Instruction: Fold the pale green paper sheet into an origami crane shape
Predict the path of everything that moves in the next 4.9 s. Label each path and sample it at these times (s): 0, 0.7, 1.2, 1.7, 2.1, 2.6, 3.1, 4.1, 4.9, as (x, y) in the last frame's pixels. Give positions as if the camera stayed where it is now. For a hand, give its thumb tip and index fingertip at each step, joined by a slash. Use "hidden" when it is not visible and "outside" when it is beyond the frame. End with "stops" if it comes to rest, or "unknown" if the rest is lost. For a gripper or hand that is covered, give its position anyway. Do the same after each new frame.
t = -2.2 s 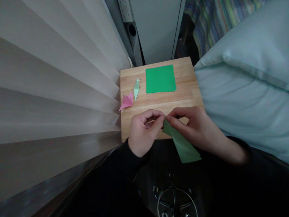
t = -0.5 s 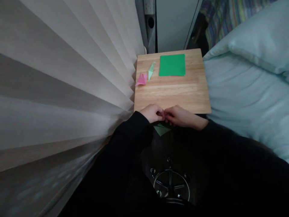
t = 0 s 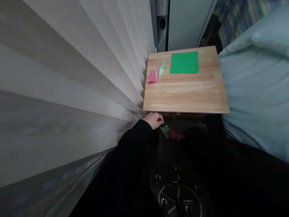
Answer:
pale green paper sheet: (168, 132) (167, 135) (175, 105) (177, 100) (178, 105) (178, 114) (175, 112) (177, 109) (178, 109)
left hand: (162, 122)/(164, 125) (169, 104)/(168, 105) (184, 87)/(182, 93) (193, 85)/(185, 89) (195, 83)/(186, 90) (200, 83)/(192, 90) (196, 80)/(190, 86) (191, 83)/(187, 88) (190, 88)/(188, 92)

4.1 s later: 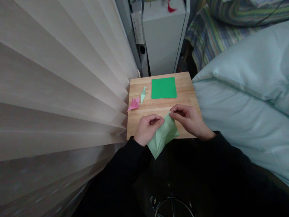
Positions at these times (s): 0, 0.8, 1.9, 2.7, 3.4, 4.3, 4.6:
pale green paper sheet: (162, 134) (163, 133) (162, 132) (164, 134) (166, 129) (166, 129) (170, 120)
left hand: (167, 120)/(165, 123) (168, 123)/(166, 125) (167, 123)/(166, 125) (166, 123)/(166, 128) (164, 124)/(164, 128) (165, 122)/(164, 126) (169, 129)/(167, 113)
right hand: (167, 115)/(170, 117) (165, 117)/(169, 120) (166, 114)/(171, 116) (162, 120)/(169, 123) (166, 115)/(172, 118) (167, 113)/(173, 117) (172, 106)/(179, 111)

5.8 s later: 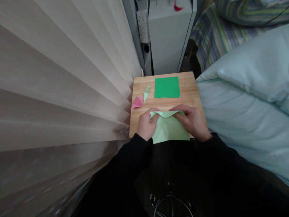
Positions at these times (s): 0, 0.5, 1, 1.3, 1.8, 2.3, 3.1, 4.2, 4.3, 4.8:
pale green paper sheet: (169, 127) (167, 126) (171, 123) (172, 128) (166, 124) (165, 123) (166, 123) (166, 111) stops
left hand: (158, 115)/(162, 113) (164, 115)/(170, 108) (168, 114)/(167, 110) (168, 115)/(165, 111) (166, 112)/(164, 112) (166, 113)/(165, 112) (166, 114)/(166, 114) (164, 113)/(163, 115) (163, 113)/(163, 115) (161, 111)/(161, 114)
right hand: (172, 113)/(169, 113) (168, 116)/(162, 115) (168, 112)/(166, 116) (168, 111)/(170, 118) (168, 111)/(170, 113) (167, 112)/(169, 113) (166, 114)/(168, 114) (169, 114)/(170, 115) (169, 114)/(170, 115) (172, 110)/(174, 111)

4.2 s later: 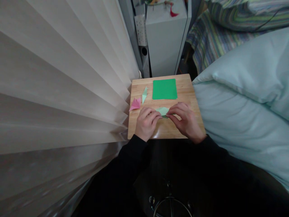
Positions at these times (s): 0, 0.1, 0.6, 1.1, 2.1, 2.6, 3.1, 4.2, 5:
pale green paper sheet: (163, 113) (163, 113) (164, 112) (163, 113) (163, 116) (162, 120) (163, 119) stops
right hand: (166, 115)/(167, 117) (166, 115)/(167, 116) (169, 111)/(172, 112) (170, 111)/(173, 113) (169, 111)/(172, 112) (167, 113)/(169, 114) (166, 117)/(167, 119) (165, 118)/(164, 120) (174, 112)/(175, 114)

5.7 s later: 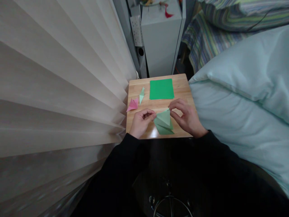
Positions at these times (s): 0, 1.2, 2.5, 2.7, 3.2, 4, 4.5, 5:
pale green paper sheet: (163, 122) (168, 131) (162, 126) (163, 126) (161, 127) (159, 127) (159, 128) (163, 124)
left hand: (157, 113)/(155, 116) (159, 129)/(166, 123) (152, 126)/(158, 118) (160, 129)/(158, 116) (159, 128)/(158, 115) (156, 128)/(157, 121) (155, 125)/(158, 115) (153, 118)/(151, 105)
right hand: (169, 111)/(170, 113) (170, 116)/(170, 117) (168, 123)/(163, 113) (169, 121)/(169, 111) (166, 125)/(160, 117) (165, 130)/(158, 120) (166, 127)/(158, 118) (168, 115)/(162, 112)

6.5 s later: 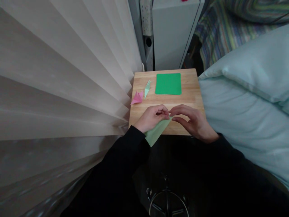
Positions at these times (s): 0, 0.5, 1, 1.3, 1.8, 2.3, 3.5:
pale green paper sheet: (158, 130) (163, 125) (163, 117) (169, 96) (158, 96) (154, 95) (147, 98)
left hand: (171, 117)/(168, 117) (174, 129)/(169, 123) (157, 122)/(160, 112) (169, 114)/(163, 109) (171, 106)/(172, 109) (166, 103)/(171, 108) (163, 105)/(165, 109)
right hand: (173, 118)/(170, 117) (174, 121)/(175, 124) (175, 118)/(177, 120) (182, 105)/(183, 106) (170, 112)/(171, 114) (165, 114)/(169, 117) (163, 117)/(169, 119)

